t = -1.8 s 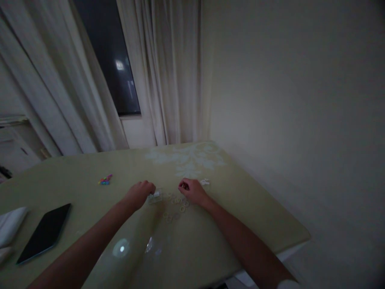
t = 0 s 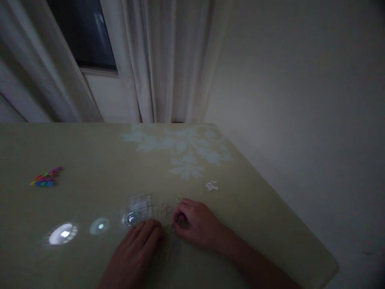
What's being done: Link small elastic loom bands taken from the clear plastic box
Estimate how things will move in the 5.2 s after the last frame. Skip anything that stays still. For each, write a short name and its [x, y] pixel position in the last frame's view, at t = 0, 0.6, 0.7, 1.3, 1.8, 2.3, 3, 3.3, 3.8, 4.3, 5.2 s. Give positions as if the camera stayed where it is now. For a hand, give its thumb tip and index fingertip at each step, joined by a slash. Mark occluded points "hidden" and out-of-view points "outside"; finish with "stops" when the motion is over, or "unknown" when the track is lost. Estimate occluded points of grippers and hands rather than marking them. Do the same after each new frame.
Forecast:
bunch of pale pink loom bands: hidden hidden [171, 229] [164, 244] [153, 229] [156, 235] [158, 243] [156, 236] [152, 228] [162, 240] [145, 223]
left hand: [153, 241]/[165, 239] [153, 234]/[163, 230] [153, 235]/[162, 235] [155, 242]/[164, 241] [151, 233]/[153, 229] [151, 235]/[154, 231] [152, 242]/[159, 240] [154, 236]/[158, 234] [154, 226]/[155, 223] [160, 238]/[163, 234] [143, 224]/[146, 222]
right hand: [176, 225]/[176, 223] [177, 229]/[177, 226] [176, 231]/[176, 229] [163, 244]/[164, 240] [170, 249]/[166, 243] [165, 253]/[167, 242] [158, 241]/[160, 237] [162, 220]/[164, 221] [166, 203]/[166, 203] [160, 234]/[167, 231] [159, 237]/[162, 236]

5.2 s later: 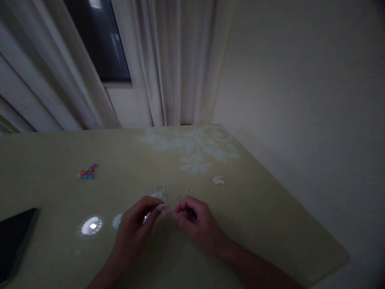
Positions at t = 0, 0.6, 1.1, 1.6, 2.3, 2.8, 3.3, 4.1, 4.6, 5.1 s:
bunch of pale pink loom bands: [161, 207] [147, 186] hidden hidden hidden hidden hidden [152, 190] stops
left hand: [160, 207]/[162, 206] [148, 184]/[148, 185] [154, 185]/[154, 178] [155, 185]/[154, 178] [175, 197]/[174, 189] [172, 204]/[178, 203] [179, 211]/[184, 216] [165, 206]/[168, 202] [160, 206]/[163, 202] [164, 208]/[165, 205]
right hand: [173, 218]/[175, 218] [181, 199]/[185, 203] [191, 184]/[192, 189] [195, 195]/[194, 194] [194, 211]/[190, 209] [193, 196]/[192, 194] [191, 190]/[190, 189] [191, 196]/[192, 193] [173, 232]/[175, 225] [174, 242]/[175, 232]

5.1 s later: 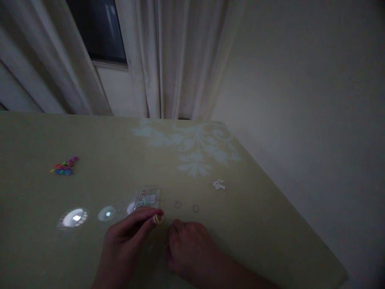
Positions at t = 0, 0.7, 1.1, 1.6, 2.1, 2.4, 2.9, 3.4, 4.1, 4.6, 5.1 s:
bunch of yellow loom bands: [158, 219] [172, 235] [164, 227] hidden hidden hidden [156, 192] stops
bunch of purple loom bands: hidden hidden hidden hidden hidden hidden hidden hidden [171, 242] [164, 240] [149, 222]
left hand: [157, 218]/[159, 214] [168, 230]/[172, 227] [161, 222]/[166, 221] [149, 185]/[152, 188] [150, 186]/[154, 191] [164, 191]/[169, 192] [166, 209]/[168, 214] [153, 229]/[160, 223] [161, 244]/[169, 240] [156, 236]/[164, 234] [150, 221]/[148, 218]
right hand: [166, 251]/[168, 240] [172, 232]/[175, 229] [174, 217]/[176, 217] [193, 197]/[191, 197] [193, 203]/[192, 199] [195, 205]/[193, 201] [191, 225]/[188, 222] [187, 241]/[184, 237] [165, 247]/[170, 241] [163, 235]/[165, 234] [158, 245]/[157, 239]

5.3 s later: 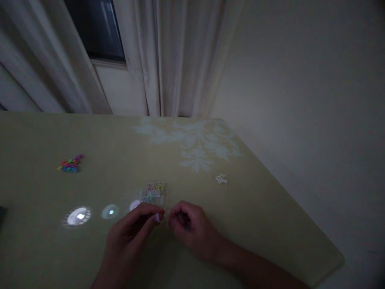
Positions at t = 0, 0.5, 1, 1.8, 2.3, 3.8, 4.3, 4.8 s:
clear plastic box: [153, 194] [153, 194] [153, 194] [153, 194] [153, 194] [153, 194] [153, 192] [172, 207]
clear lid with white decoration: [221, 181] [221, 181] [221, 181] [221, 181] [221, 181] [215, 172] [213, 174] [208, 183]
bunch of purple loom bands: [158, 218] [170, 226] [152, 210] [166, 226] [150, 196] hidden hidden hidden
left hand: [158, 214]/[160, 214] [164, 224]/[171, 221] [152, 208]/[152, 205] [164, 222]/[170, 221] [150, 198]/[150, 195] unknown
right hand: [168, 229]/[168, 227] [168, 221]/[171, 221] [169, 223]/[169, 221] [170, 223]/[171, 226] [188, 194]/[187, 193] [211, 172]/[209, 169] [206, 175]/[208, 168] [199, 190]/[199, 176]

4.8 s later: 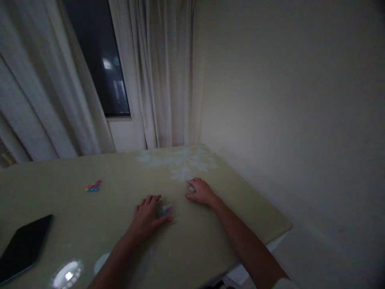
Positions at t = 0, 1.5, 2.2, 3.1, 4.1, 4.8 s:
clear plastic box: [165, 210] [166, 210] [168, 206] [179, 192] [205, 176] [205, 176]
clear lid with white decoration: [191, 189] [171, 206] [169, 203] [179, 188] [205, 173] [205, 173]
left hand: [165, 215]/[161, 196] [166, 218]/[166, 201] [165, 213]/[168, 201] [158, 206]/[163, 207] [173, 228]/[183, 221] [170, 226]/[172, 226]
right hand: [186, 195]/[185, 185] [169, 220]/[166, 201] [167, 215]/[165, 200] [178, 195]/[174, 192] [156, 236]/[164, 215] [153, 237]/[162, 214]

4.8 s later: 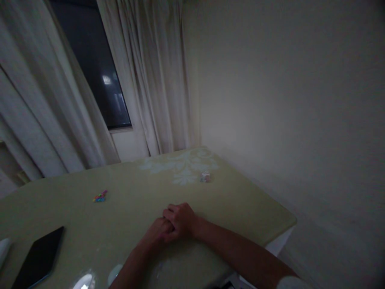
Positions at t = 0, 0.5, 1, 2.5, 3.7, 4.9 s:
clear plastic box: [206, 178] [206, 178] [190, 188] [163, 212] [161, 209] [137, 205]
clear lid with white decoration: [206, 175] [206, 175] [189, 184] [177, 188] [200, 184] [200, 184]
left hand: [175, 231]/[178, 231] [173, 222]/[178, 224] [167, 210]/[168, 201] [162, 219]/[160, 203] [148, 208]/[160, 196] [141, 205]/[132, 197]
right hand: [159, 242]/[166, 219] [163, 226]/[169, 208] [188, 192]/[186, 184] [180, 201]/[179, 187] [157, 217]/[162, 205] [152, 227]/[145, 222]

